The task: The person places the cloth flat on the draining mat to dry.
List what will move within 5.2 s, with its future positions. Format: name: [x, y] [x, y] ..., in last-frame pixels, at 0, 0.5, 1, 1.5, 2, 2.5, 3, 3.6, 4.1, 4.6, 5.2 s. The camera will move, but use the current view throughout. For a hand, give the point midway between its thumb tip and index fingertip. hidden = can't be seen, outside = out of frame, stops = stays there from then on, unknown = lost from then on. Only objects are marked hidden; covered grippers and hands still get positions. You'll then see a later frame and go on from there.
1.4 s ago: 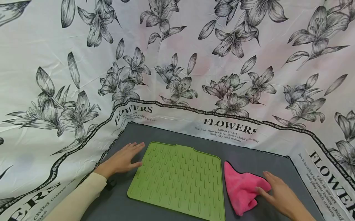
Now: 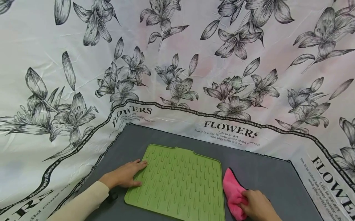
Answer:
pink cloth with black trim: [235, 194] [242, 185] [228, 172] [207, 163] [191, 164] [177, 177] [179, 177] [179, 176] [179, 176] [179, 178] [183, 169]
right hand: [245, 203] [251, 189] [238, 176] [220, 167] [204, 168] [189, 169] [197, 167] [200, 165] [198, 164] [197, 167] [207, 158]

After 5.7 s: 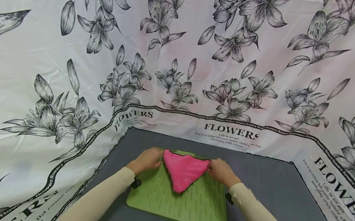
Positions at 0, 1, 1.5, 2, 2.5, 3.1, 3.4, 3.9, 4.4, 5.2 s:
pink cloth with black trim: [184, 169] [183, 169] [181, 168] [178, 170] [178, 170] [178, 179] stops
left hand: [167, 157] [171, 177] [177, 175] [172, 172] [170, 158] [167, 160] [167, 160] [167, 161] [167, 165] [166, 160]
right hand: [213, 170] [197, 185] [188, 174] [189, 172] [203, 167] [208, 171] [210, 170] [209, 168] [204, 164] [207, 165]

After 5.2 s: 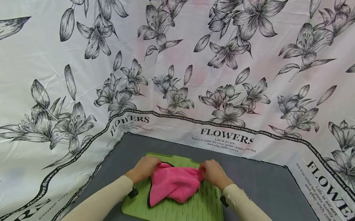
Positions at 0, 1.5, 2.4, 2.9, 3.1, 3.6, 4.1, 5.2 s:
pink cloth with black trim: [175, 183] [179, 178] [175, 175] [173, 173] [175, 172] [177, 175] [174, 189] [176, 188]
left hand: [162, 165] [168, 166] [166, 192] [166, 189] [166, 185] [161, 179] [158, 189] [155, 202]
right hand: [203, 169] [206, 187] [193, 177] [191, 173] [196, 174] [209, 184] [204, 195] [199, 208]

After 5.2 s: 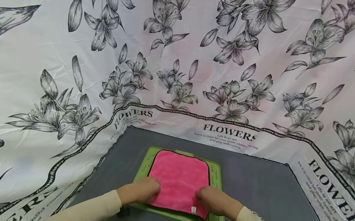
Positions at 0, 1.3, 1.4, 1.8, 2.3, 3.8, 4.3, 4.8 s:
left hand: [157, 195] [163, 161] [164, 159] [167, 154] [165, 155] [165, 157] [168, 157] [165, 171]
right hand: [201, 202] [207, 171] [208, 169] [208, 165] [206, 165] [205, 164] [207, 167] [205, 181]

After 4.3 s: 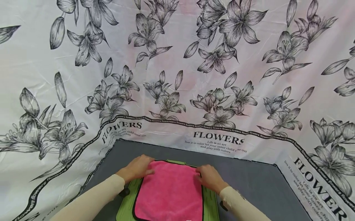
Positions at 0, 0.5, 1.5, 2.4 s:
left hand: [159, 167] [157, 182] [148, 219] [148, 213]
right hand: [199, 174] [198, 188] outside outside

